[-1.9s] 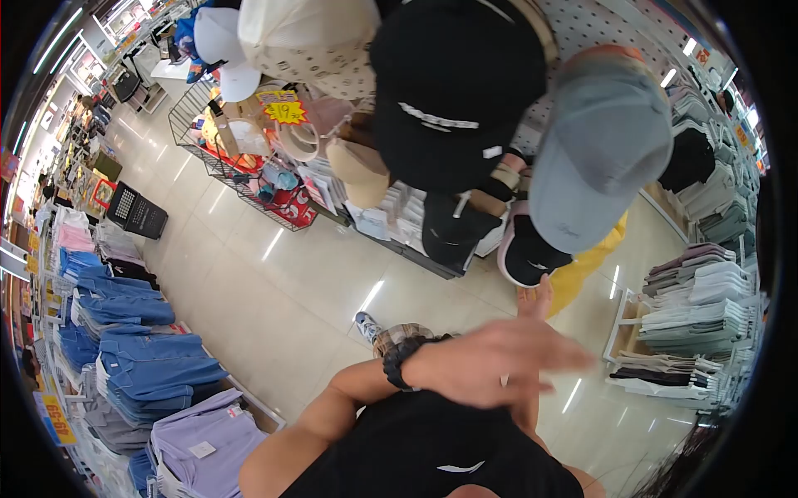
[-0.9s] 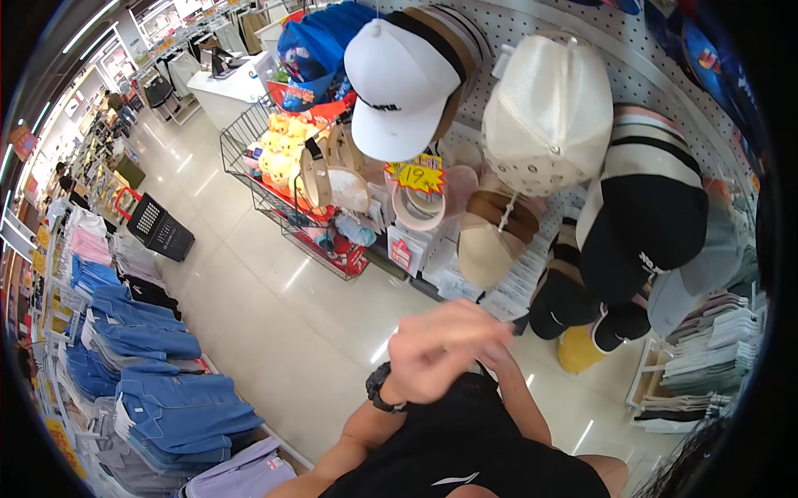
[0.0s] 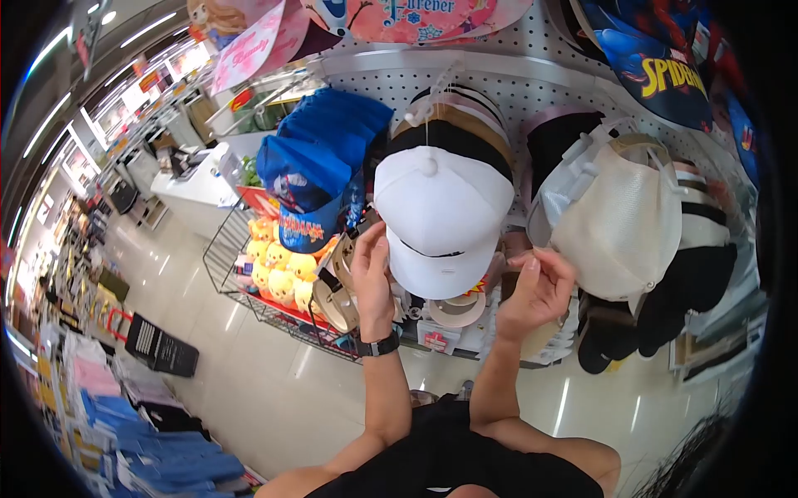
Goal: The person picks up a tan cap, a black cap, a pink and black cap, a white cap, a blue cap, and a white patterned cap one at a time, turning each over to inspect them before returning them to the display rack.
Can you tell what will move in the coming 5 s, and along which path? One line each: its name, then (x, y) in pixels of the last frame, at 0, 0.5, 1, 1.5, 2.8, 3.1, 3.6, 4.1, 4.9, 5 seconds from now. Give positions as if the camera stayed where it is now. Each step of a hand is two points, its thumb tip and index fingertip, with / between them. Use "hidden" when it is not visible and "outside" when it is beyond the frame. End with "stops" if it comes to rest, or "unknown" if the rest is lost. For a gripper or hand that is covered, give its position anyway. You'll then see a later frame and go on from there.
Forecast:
white cap with black BLISSFUL lettering: (441, 214) (436, 220) (437, 201) (441, 204) (443, 213) (445, 212) (440, 230) (424, 242) (428, 220) (432, 217)
left hand: (378, 239)/(379, 223) (381, 248)/(386, 230) (369, 238)/(390, 231) (384, 252)/(385, 235) (386, 254)/(397, 233) (383, 254)/(397, 231) (371, 264)/(387, 249) (344, 263)/(374, 250) (368, 260)/(382, 241) (373, 257)/(385, 238)
right hand: (530, 261)/(537, 253) (479, 282)/(483, 274) (487, 270)/(489, 257) (488, 266)/(496, 254) (505, 269)/(503, 247) (508, 275)/(508, 256) (508, 295)/(516, 288) (447, 329)/(479, 326) (495, 278)/(495, 269) (495, 273)/(496, 260)

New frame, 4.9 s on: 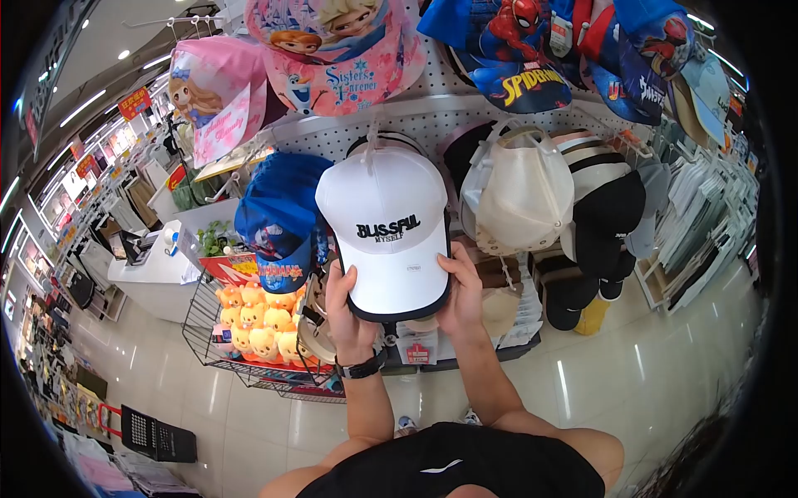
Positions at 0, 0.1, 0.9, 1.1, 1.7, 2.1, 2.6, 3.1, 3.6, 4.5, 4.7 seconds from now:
left hand: (350, 268)/(356, 253) (353, 266)/(357, 252) (339, 278)/(327, 263) (308, 286)/(302, 279) (249, 286)/(252, 278) (258, 276)/(262, 274) (265, 259)/(269, 260) (267, 260)/(268, 260) (257, 264)/(259, 261) (256, 275)/(255, 268) (259, 281)/(262, 274)
right hand: (442, 255)/(440, 251) (441, 253)/(440, 246) (439, 250)/(435, 240) (445, 253)/(442, 246) (363, 336)/(363, 329) (303, 280)/(307, 268) (308, 258)/(318, 247) (310, 255)/(317, 247) (298, 258)/(311, 242) (296, 270)/(311, 247) (300, 279)/(316, 258)

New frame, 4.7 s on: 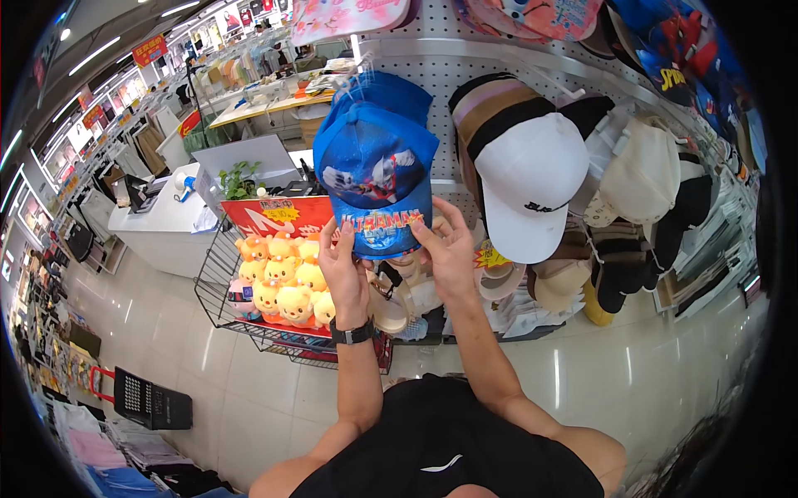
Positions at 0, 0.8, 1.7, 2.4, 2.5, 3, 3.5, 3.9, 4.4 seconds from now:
cream patterned cap: (640, 173) (640, 173) (631, 169) (623, 168) (626, 173) (670, 210) (688, 235) (689, 238) (682, 233)
left hand: (346, 225)/(344, 216) (456, 264)/(453, 252) (590, 223)/(559, 199) (578, 214)/(576, 205) (582, 217)/(576, 206) (617, 249)/(600, 228) (635, 284)/(612, 250) (636, 287)/(617, 263) (632, 281)/(610, 257)
right hand: (416, 225)/(430, 201) (471, 271)/(467, 257) (622, 225)/(628, 207) (624, 232)/(624, 216) (624, 236)/(624, 223) (657, 259)/(652, 246) (665, 285)/(661, 262) (665, 287)/(662, 267) (661, 282)/(657, 262)

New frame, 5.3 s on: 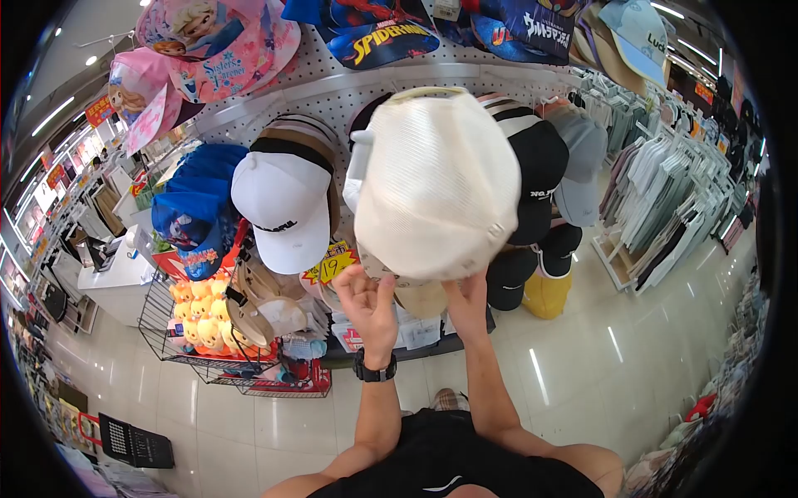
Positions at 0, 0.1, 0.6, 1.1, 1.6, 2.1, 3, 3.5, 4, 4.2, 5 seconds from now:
cream patterned cap: (435, 187) (458, 207) (498, 281) (474, 326) (430, 354) (398, 365) (425, 363) (392, 363) (382, 363) (381, 364) (403, 387)
left hand: (385, 277)/(359, 265) (389, 287)/(362, 275) (436, 383)/(437, 359) (455, 406)/(462, 368) (401, 350)/(408, 335) (411, 378)/(411, 376) (408, 367)/(411, 368) (387, 345)/(388, 354) (384, 347)/(394, 337) (386, 356)/(399, 341) (396, 365)/(402, 376)
right hand: (440, 273)/(464, 242) (444, 287)/(459, 256) (440, 335)/(448, 291) (476, 358)/(444, 320) (439, 401)/(434, 362) (409, 373)/(408, 346) (465, 308)/(454, 315) (401, 329)/(398, 322) (388, 342)/(379, 327) (389, 348)/(377, 335) (406, 368)/(403, 356)

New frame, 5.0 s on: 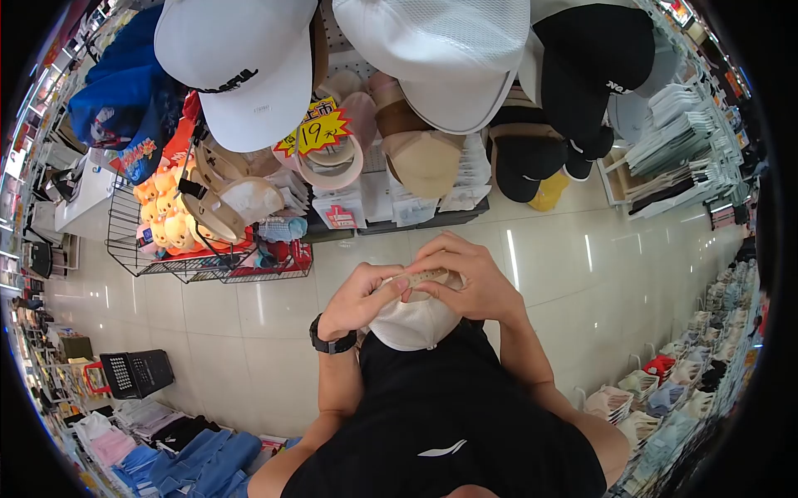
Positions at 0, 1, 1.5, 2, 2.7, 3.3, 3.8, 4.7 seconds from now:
cream patterned cap: (415, 314) (425, 330) (426, 332) (428, 317) (432, 316) (424, 312) (403, 279) (388, 296)
left hand: (405, 280)/(412, 293) (411, 308)/(406, 313) (410, 310)/(408, 314) (419, 313)/(420, 304) (421, 309)/(425, 304) (400, 295)/(406, 279) (403, 282)/(400, 265) (380, 269)/(371, 258)
right hand: (422, 290)/(418, 272) (442, 302)/(449, 306) (441, 302)/(442, 306) (440, 312)/(440, 301) (439, 307)/(442, 302) (433, 275)/(440, 264) (419, 278)/(418, 262) (397, 275)/(398, 262)

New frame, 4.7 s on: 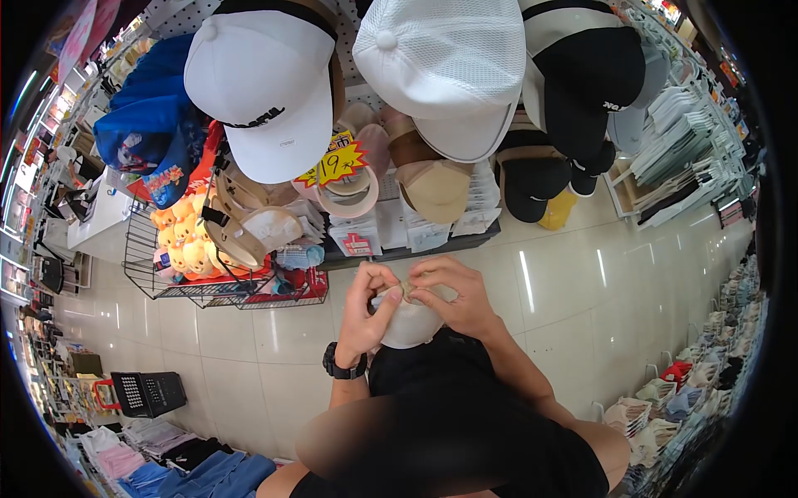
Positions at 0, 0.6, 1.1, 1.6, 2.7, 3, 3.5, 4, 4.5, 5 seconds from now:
cream patterned cap: (408, 315) (411, 316) (413, 317) (405, 297) (405, 319) (416, 325) (440, 334) (431, 346) (434, 349) (435, 353)
left hand: (400, 290)/(392, 280) (399, 294)/(383, 283) (398, 291)/(385, 281) (396, 291)/(394, 280) (392, 304)/(392, 284) (409, 314)/(405, 295) (437, 330)/(433, 325) (413, 324)/(408, 311) (414, 323)/(411, 312) (428, 330)/(413, 320)
right hand: (416, 295)/(416, 283) (429, 295)/(430, 278) (428, 289)/(428, 290) (415, 287)/(416, 278) (411, 303)/(414, 285) (421, 312)/(420, 293) (468, 286)/(456, 290) (438, 313)/(439, 305) (435, 330)/(438, 312) (433, 343)/(435, 324)

